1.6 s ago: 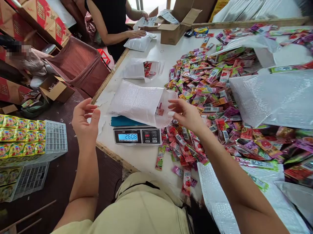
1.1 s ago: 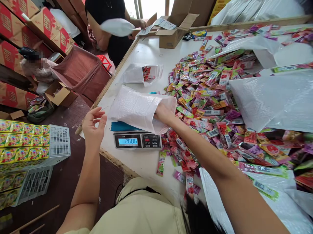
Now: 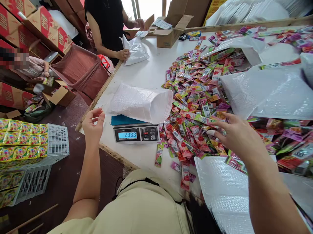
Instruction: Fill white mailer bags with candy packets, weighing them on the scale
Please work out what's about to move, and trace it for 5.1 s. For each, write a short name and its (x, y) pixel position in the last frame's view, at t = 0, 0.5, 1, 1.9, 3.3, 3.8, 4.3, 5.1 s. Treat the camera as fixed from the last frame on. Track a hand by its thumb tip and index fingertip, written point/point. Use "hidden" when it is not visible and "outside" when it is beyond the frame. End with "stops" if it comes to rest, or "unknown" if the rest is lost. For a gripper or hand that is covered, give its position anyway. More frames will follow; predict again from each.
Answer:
white bubble mailer bag: (139, 104) (139, 104) (139, 104) (139, 104) hidden (148, 67) stops
white bubble mailer bag: (297, 190) (297, 190) (297, 190) (297, 190) (297, 190) (258, 139) (211, 79) (141, 103)

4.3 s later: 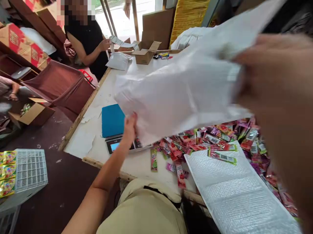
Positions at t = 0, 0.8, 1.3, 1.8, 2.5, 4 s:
white bubble mailer bag: (183, 91) (132, 113) (135, 115) (143, 109) (140, 115) (129, 114)
left hand: (131, 113)/(138, 110) (96, 118)/(83, 111) (147, 117)/(133, 101) (137, 119)/(128, 100) (100, 130)/(57, 111) (142, 133)/(144, 129)
right hand: (209, 60)/(196, 62) (178, 127)/(181, 129) (154, 116)/(153, 108) unknown

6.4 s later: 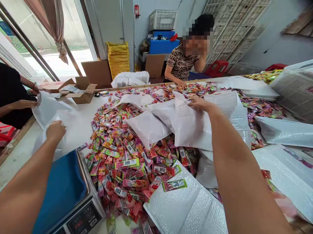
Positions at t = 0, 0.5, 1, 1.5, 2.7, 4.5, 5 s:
white bubble mailer bag: (64, 133) (57, 139) stops
white bubble mailer bag: (193, 125) (211, 119) (72, 200) (28, 210) outside outside (44, 193)
left hand: (72, 118)/(68, 123) (115, 148)/(115, 143) (53, 192)/(71, 174) outside outside outside outside
right hand: (186, 103)/(188, 98) (220, 111)/(246, 111) outside (78, 199)/(80, 206) (82, 189)/(67, 191) (132, 184)/(140, 178) (82, 186)/(74, 176)

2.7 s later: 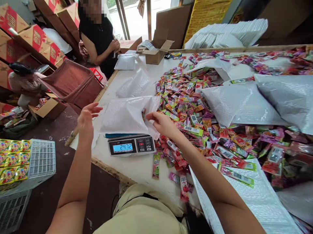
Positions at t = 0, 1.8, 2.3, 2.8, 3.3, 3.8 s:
white bubble mailer bag: (130, 116) (130, 116) (133, 113) (138, 119) stops
bunch of red candy packets: hidden hidden hidden hidden (182, 124) (199, 128)
left hand: (87, 110)/(98, 104) (114, 114)/(109, 103) (111, 115)/(107, 109) (115, 116)/(114, 111) (106, 116)/(102, 109) (108, 116)/(104, 108)
right hand: (156, 123)/(145, 118) (198, 140)/(204, 141) (152, 122)/(147, 113) (146, 118)/(145, 116) (186, 128)/(188, 125) (203, 134)/(205, 130)

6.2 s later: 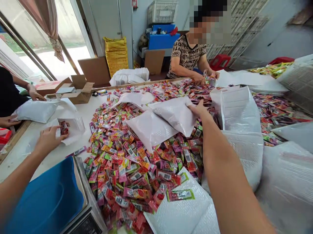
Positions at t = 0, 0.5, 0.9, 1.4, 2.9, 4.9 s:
white bubble mailer bag: (61, 129) (30, 150) stops
white bubble mailer bag: (177, 114) (189, 101) outside outside (51, 196) (46, 203)
left hand: (68, 132)/(63, 130) (132, 173)/(134, 162) (83, 190)/(111, 179) outside outside outside
right hand: (188, 105)/(197, 102) (204, 76)/(210, 76) unknown

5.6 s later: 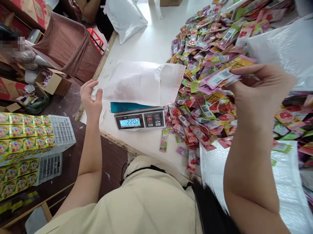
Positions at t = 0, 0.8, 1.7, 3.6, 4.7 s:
white bubble mailer bag: (142, 83) (142, 83) hidden (132, 44) (132, 44)
white bubble mailer bag: hidden hidden hidden (122, 90) (146, 89)
bunch of pink and purple candy packets: (221, 78) (166, 87) hidden hidden hidden
left hand: (102, 89)/(99, 82) (148, 93)/(147, 80) unknown
right hand: (225, 83)/(228, 74) (182, 88)/(174, 75) outside (157, 104)/(135, 100) (206, 115)/(206, 117)

